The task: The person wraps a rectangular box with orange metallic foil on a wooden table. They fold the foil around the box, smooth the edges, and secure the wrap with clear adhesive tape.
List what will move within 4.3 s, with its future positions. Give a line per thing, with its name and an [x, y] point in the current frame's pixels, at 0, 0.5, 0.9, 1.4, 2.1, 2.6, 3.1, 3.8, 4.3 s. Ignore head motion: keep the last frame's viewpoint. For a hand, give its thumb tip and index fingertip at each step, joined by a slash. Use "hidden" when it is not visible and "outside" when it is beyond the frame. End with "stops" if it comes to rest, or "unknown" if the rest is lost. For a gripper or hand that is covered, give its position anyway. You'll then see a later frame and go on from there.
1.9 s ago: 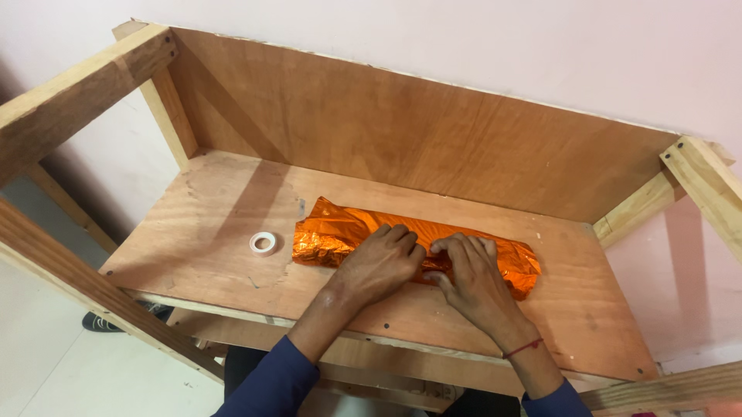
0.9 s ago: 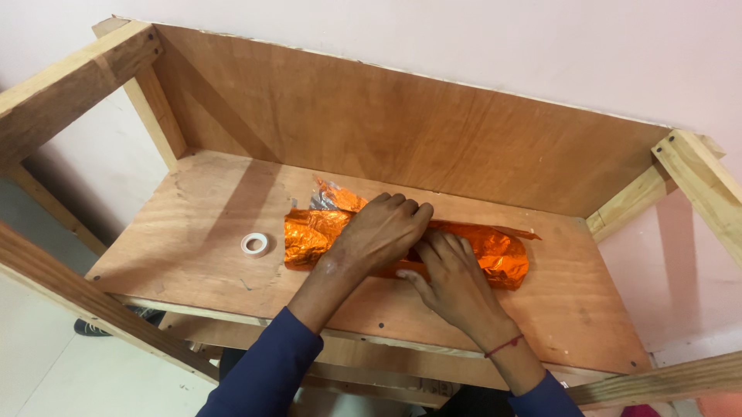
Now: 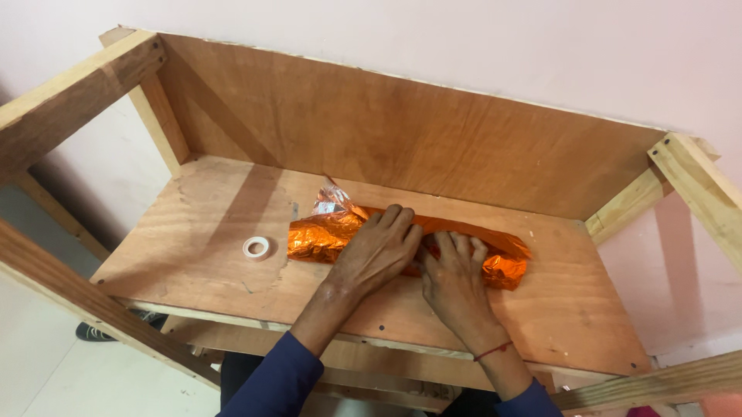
left hand: [408, 245]/[405, 237] [406, 256]/[404, 246] [398, 262]/[399, 256] [393, 263]/[396, 263] [391, 268]/[394, 264] [395, 266]/[398, 254] [332, 209]/[338, 176] [280, 207]/[288, 201] [316, 202]/[344, 171]
right hand: [427, 267]/[424, 255] [429, 270]/[433, 234] [431, 264]/[425, 231] [433, 268]/[428, 232] [449, 268]/[443, 251] [437, 265]/[428, 244] [436, 264]/[434, 247] stops

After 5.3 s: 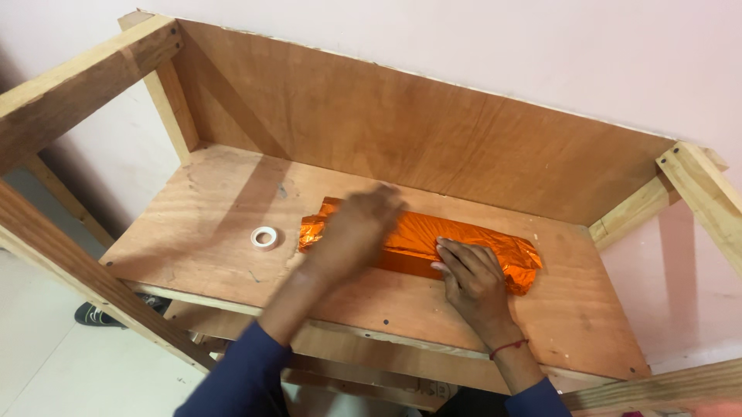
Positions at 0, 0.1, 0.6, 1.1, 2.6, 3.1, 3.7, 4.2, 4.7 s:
small roll of clear tape: [264, 239] [264, 239] [264, 239] [264, 239] [264, 239] [264, 235] [404, 108] [434, 65] [437, 88]
left hand: [388, 221]/[400, 205] [414, 256]/[424, 226] [404, 267]/[420, 245] [397, 262]/[411, 259] [268, 262]/[264, 237] [257, 258]/[265, 235] [382, 120]/[377, 119] [415, 60]/[424, 40] [423, 116]/[425, 95]
right hand: [439, 263]/[439, 247] [441, 263]/[440, 247] [437, 267]/[439, 247] [454, 272]/[463, 253] [456, 274]/[464, 245] [461, 280]/[463, 267] [466, 132]/[468, 109] [446, 92]/[466, 54] [460, 151]/[478, 100]

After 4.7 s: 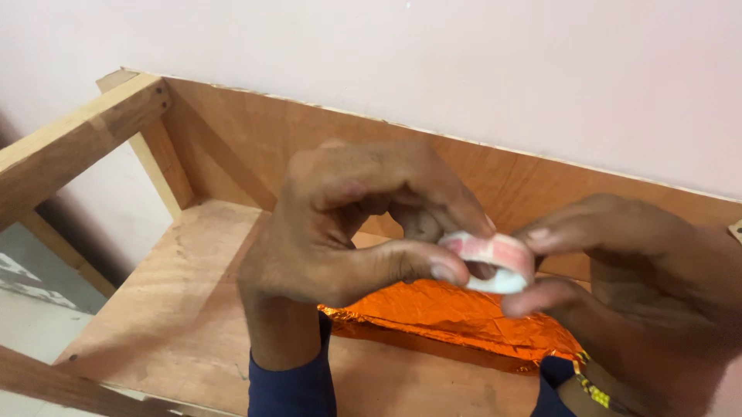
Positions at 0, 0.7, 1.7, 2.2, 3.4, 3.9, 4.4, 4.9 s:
small roll of clear tape: [487, 263] [479, 202] [435, 263] [456, 268] [472, 276] [462, 275] [470, 274] [477, 269]
left hand: [457, 270]/[459, 229] [474, 230]/[490, 160] [421, 259]/[435, 243] [444, 262]/[452, 251] [457, 286]/[467, 266] [458, 281]/[463, 265] [463, 284]/[470, 271] [464, 283]/[476, 266]
right hand: [512, 299]/[544, 231] [501, 198]/[497, 162] [422, 283]/[447, 248] [454, 274]/[466, 256] [481, 267]/[480, 250] [472, 272]/[479, 251] [482, 267]/[479, 249] [485, 267]/[479, 247]

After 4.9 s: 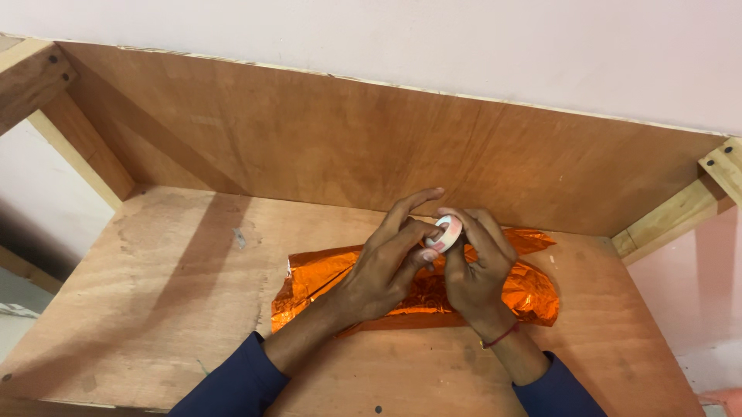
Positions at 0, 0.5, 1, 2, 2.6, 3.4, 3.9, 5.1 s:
small roll of clear tape: [444, 234] [438, 238] [441, 239] [439, 241] [442, 239] [439, 237] [436, 233] [412, 244]
left hand: [432, 250]/[443, 231] [431, 250]/[434, 240] [433, 258]/[437, 243] [434, 262]/[441, 247] [431, 255]/[441, 245] [431, 246]/[444, 249] [424, 238]/[441, 239] [406, 222]/[414, 215]
right hand: [454, 230]/[445, 210] [444, 228]/[445, 213] [447, 235]/[440, 212] [444, 230]/[447, 214] [451, 231]/[446, 214] [444, 231]/[443, 214] [443, 226]/[442, 213] [415, 252]/[425, 223]

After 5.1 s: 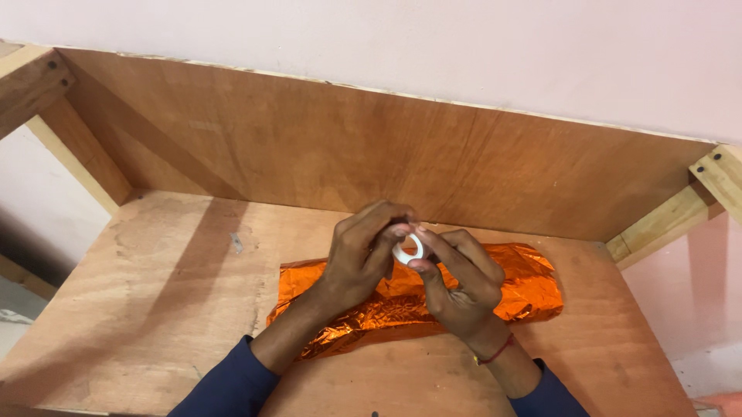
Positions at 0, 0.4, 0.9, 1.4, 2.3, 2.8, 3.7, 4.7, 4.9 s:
left hand: [402, 225]/[410, 219] [404, 228]/[415, 217] [402, 241]/[416, 223] [411, 254]/[418, 228] [413, 262]/[417, 232] [405, 260]/[416, 233] stops
right hand: [411, 255]/[421, 227] [412, 254]/[427, 227] [408, 265]/[436, 238] [405, 275]/[440, 252] [402, 278]/[439, 257] [406, 275]/[444, 262] [403, 276]/[439, 266] [406, 273]/[439, 261] [405, 274]/[437, 271]

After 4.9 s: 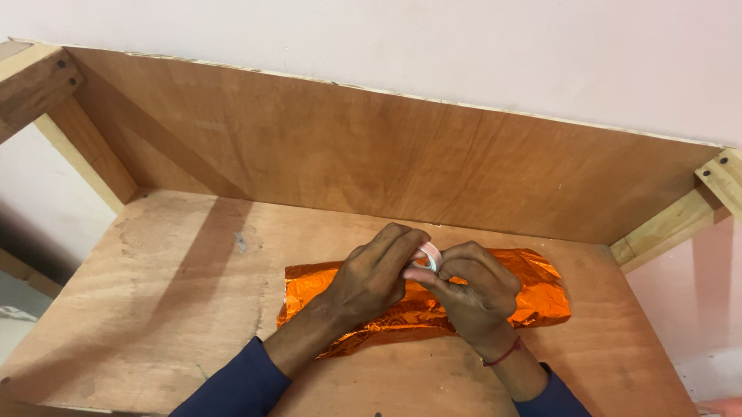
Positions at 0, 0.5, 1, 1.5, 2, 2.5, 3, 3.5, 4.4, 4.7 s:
small roll of clear tape: [424, 258] [426, 259] [425, 259] [425, 262] [424, 264] [425, 263] [409, 249] [410, 247] [412, 249] [417, 249]
left hand: [405, 261]/[418, 235] [409, 260]/[420, 235] [408, 261]/[421, 236] [412, 260]/[423, 236] [416, 266]/[422, 238] [419, 269]/[422, 240] [394, 248]/[409, 220] [399, 243]/[409, 219] [404, 247]/[414, 222] [398, 252]/[418, 224]
right hand: [410, 275]/[443, 273] [410, 275]/[445, 264] [409, 277]/[445, 277] [407, 283]/[445, 268] [408, 287]/[450, 271] [407, 288]/[443, 273] [432, 256]/[435, 243] [428, 253]/[434, 242] [431, 249]/[435, 240] [434, 249]/[444, 246]

